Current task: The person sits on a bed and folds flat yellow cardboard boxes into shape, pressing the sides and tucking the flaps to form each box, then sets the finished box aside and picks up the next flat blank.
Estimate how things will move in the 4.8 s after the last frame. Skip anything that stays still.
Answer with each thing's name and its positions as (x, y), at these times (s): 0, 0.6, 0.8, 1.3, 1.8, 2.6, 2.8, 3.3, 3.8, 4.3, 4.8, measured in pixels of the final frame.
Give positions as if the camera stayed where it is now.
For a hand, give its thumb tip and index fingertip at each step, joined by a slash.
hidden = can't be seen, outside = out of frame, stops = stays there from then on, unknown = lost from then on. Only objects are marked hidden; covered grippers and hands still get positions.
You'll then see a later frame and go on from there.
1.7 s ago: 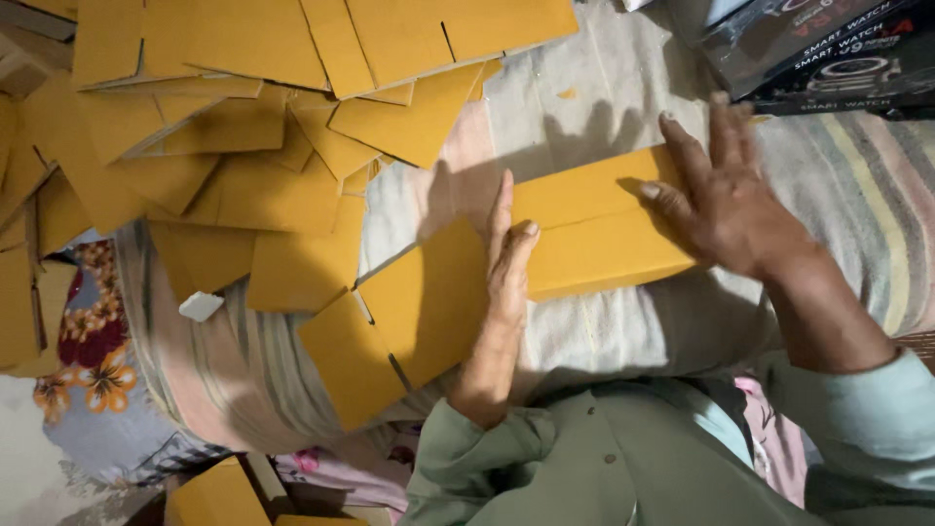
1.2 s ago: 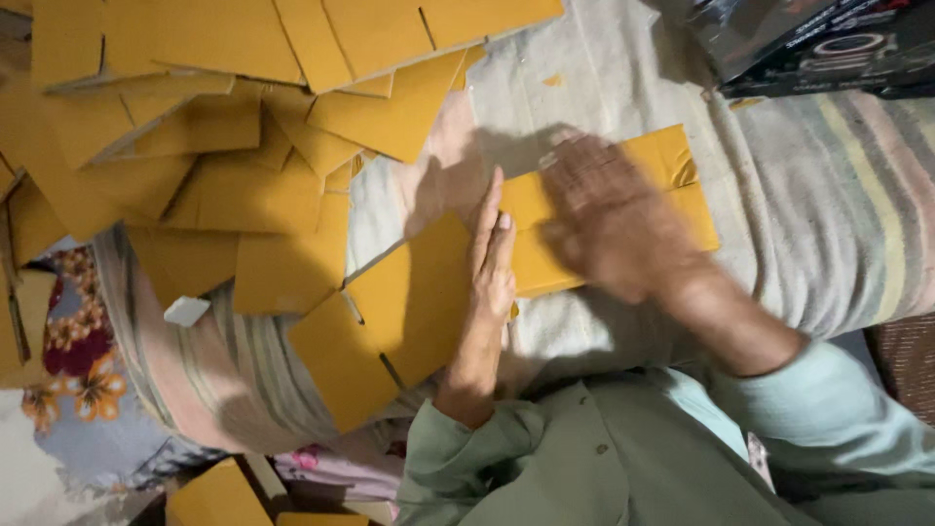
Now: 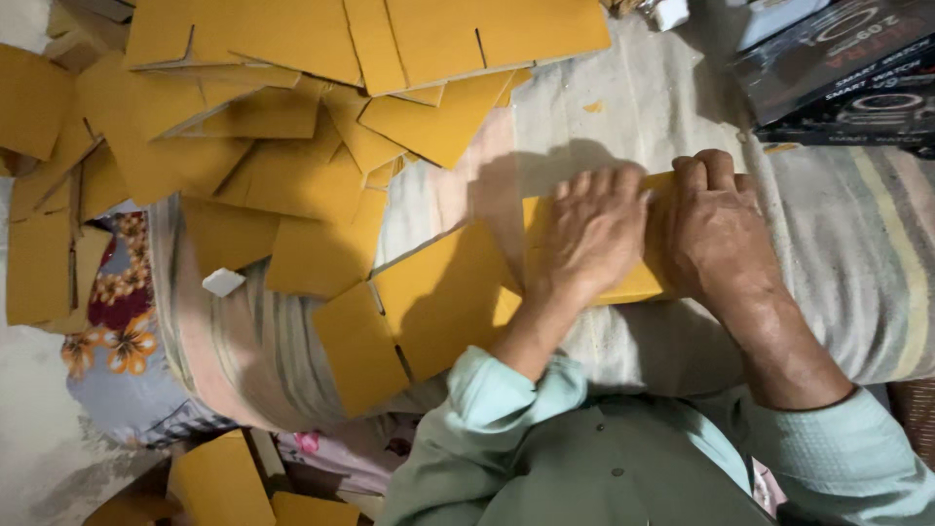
yellow cardboard box: (625, 238) (635, 237) (637, 241) (634, 239) (618, 237) (618, 233) (613, 231) (603, 233) (600, 233) (590, 234) (594, 239)
left hand: (637, 196)/(625, 190) (570, 202)/(563, 200) (575, 204)/(570, 201) (568, 197)/(563, 197) (586, 249)/(560, 184) (590, 276)/(592, 227) (577, 302)/(545, 234) (579, 307)/(579, 235) (563, 316)/(541, 221) (569, 227)/(559, 199) (571, 179)/(552, 187)
right hand: (670, 209)/(678, 173) (597, 214)/(612, 202) (644, 197)/(668, 185) (685, 180)/(719, 168) (637, 289)/(658, 190) (613, 281)/(612, 225) (646, 292)/(641, 238) (598, 304)/(618, 232) (576, 307)/(618, 203) (610, 265)/(630, 210) (590, 179)/(618, 183)

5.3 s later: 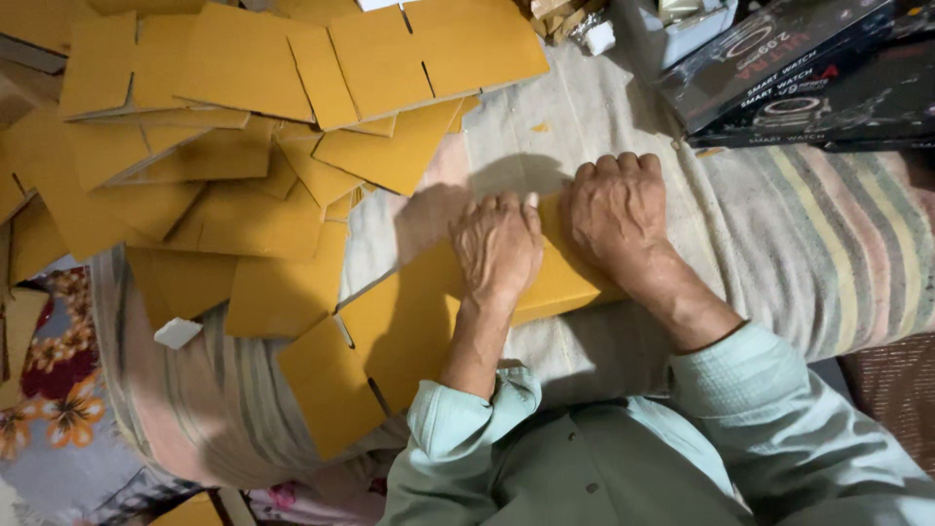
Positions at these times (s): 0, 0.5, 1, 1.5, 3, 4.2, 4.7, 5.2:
left hand: (525, 207)/(512, 213) (540, 215)/(532, 207) (524, 203)/(513, 210) (543, 299)/(494, 211) (503, 246)/(491, 227) (510, 265)/(488, 219) (499, 252)/(486, 224) (513, 262)/(481, 227)
right hand: (564, 198)/(586, 196) (545, 215)/(563, 201) (572, 198)/(591, 190) (583, 250)/(605, 168) (622, 225)/(631, 212) (640, 253)/(623, 226) (623, 252)/(642, 209) (650, 232)/(648, 188)

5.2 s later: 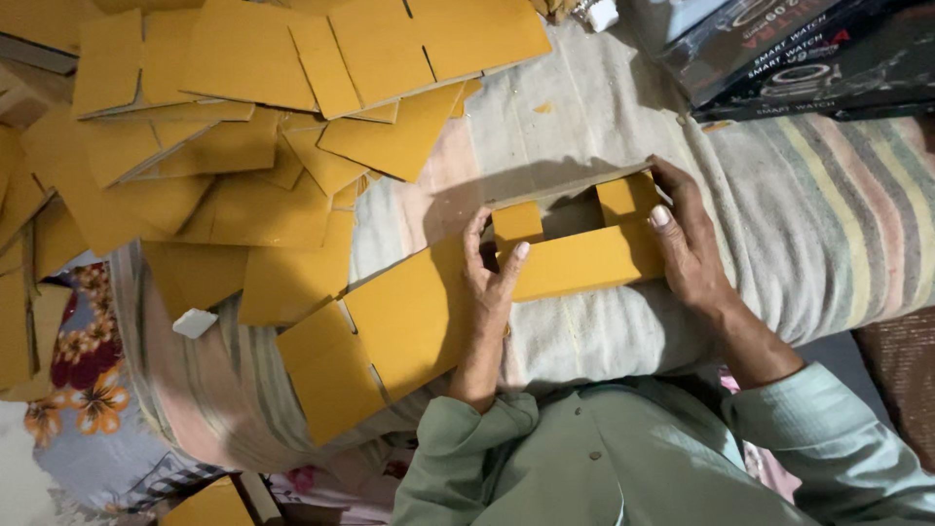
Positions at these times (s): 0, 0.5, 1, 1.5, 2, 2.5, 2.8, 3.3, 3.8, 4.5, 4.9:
left hand: (521, 246)/(487, 213) (497, 247)/(507, 217) (489, 254)/(500, 215) (625, 215)/(613, 173) (616, 203)/(601, 198) (530, 207)/(521, 210) (521, 208)/(520, 198) (522, 206)/(519, 209) (529, 200)/(525, 199) (561, 309)/(519, 222) (563, 302)/(532, 228)
right hand: (658, 210)/(655, 166) (579, 229)/(608, 175) (511, 259)/(525, 204) (636, 216)/(655, 172) (632, 220)/(650, 175) (633, 215)/(642, 168) (530, 215)/(540, 207) (547, 221)/(555, 218) (594, 215)/(607, 186) (616, 295)/(632, 182) (603, 297)/(599, 193)

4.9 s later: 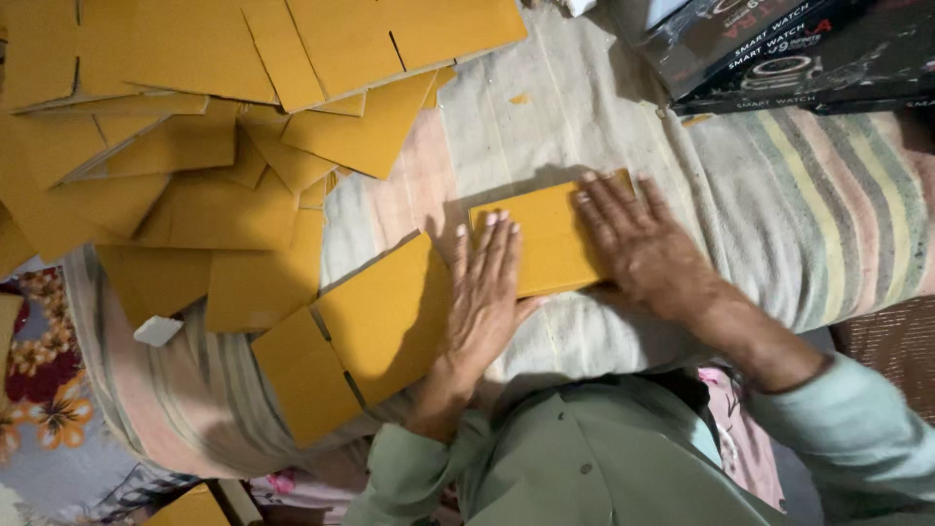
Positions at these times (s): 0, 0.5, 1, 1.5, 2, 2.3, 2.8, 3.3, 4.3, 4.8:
left hand: (543, 297)/(510, 222) (542, 297)/(515, 226) (546, 291)/(526, 220) (540, 274)/(526, 213) (535, 207)/(524, 177) (513, 176)/(502, 197) (511, 176)/(499, 194) (512, 185)/(498, 185) (545, 289)/(520, 210) (530, 282)/(514, 212)
right hand: (583, 293)/(578, 187) (559, 293)/(554, 202) (546, 291)/(536, 201) (537, 296)/(536, 197) (547, 205)/(554, 183) (548, 170)/(571, 177) (547, 169)/(574, 173) (555, 171)/(589, 162) (557, 296)/(566, 186) (549, 292)/(561, 191)

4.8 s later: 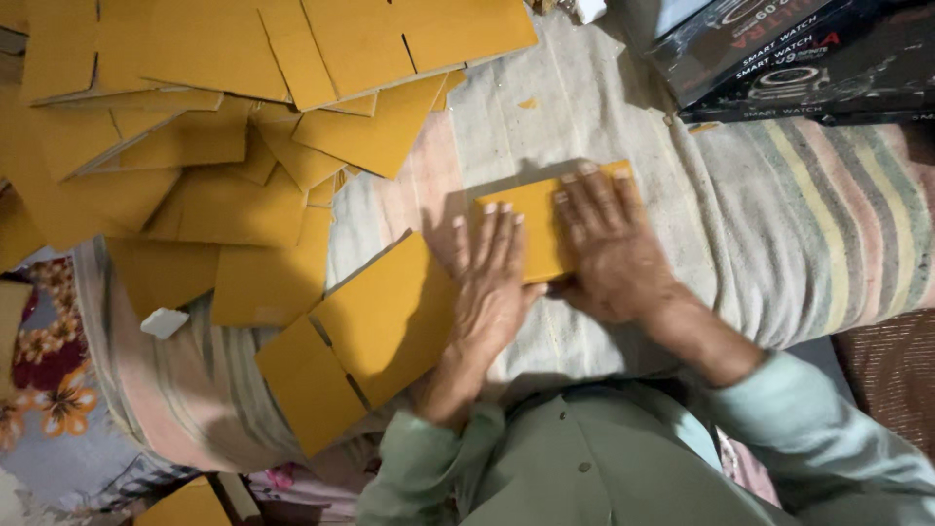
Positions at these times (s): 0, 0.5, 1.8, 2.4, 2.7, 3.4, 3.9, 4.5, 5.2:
yellow cardboard box: (560, 222) (558, 220) (567, 221) (564, 224) (561, 223) (557, 232) (579, 278) (578, 272) (585, 262)
left hand: (533, 286)/(519, 216) (530, 245)/(504, 203) (526, 183)/(509, 185) (471, 213)/(484, 186) (441, 223)/(466, 194) (515, 224)/(464, 191) (535, 371)/(514, 273) (472, 316)/(458, 264) (615, 236)/(608, 200)
right hand: (552, 295)/(566, 196) (582, 268)/(578, 189) (574, 175)/(595, 166) (529, 225)/(557, 163) (473, 242)/(484, 186) (586, 208)/(626, 153) (651, 348)/(634, 268) (471, 310)/(471, 247) (632, 249)/(649, 188)

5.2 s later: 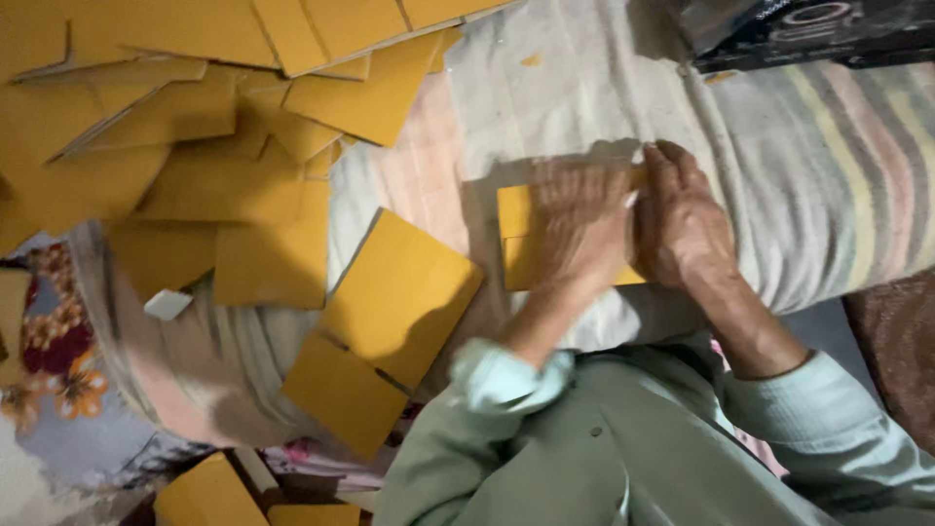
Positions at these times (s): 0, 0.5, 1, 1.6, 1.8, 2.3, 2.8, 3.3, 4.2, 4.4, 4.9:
yellow cardboard box: (592, 228) (603, 231) (603, 231) (629, 216) (533, 191) hidden hidden hidden hidden hidden hidden
yellow cardboard box blank: (381, 330) (381, 330) (381, 330) (381, 330) (379, 337) (413, 318) (585, 183) (558, 202) (508, 227) (511, 213) (522, 240)
left hand: (623, 200)/(615, 162) (557, 190)/(532, 189) (584, 195)/(540, 189) (455, 227)/(410, 193) (413, 249)/(355, 246) (436, 224)/(405, 241) (515, 202)/(473, 189) (552, 159)/(538, 132) (563, 200)/(506, 125) (552, 211)/(504, 137) (517, 248)/(490, 233)
right hand: (641, 213)/(658, 147) (662, 183)/(658, 158) (666, 179)/(660, 162) (727, 179)/(718, 159) (625, 165)/(619, 135) (469, 298)/(455, 231) (675, 125)/(679, 110) (548, 203)/(559, 124) (566, 211)/(558, 154) (565, 256)/(563, 199) (672, 135)/(652, 49)

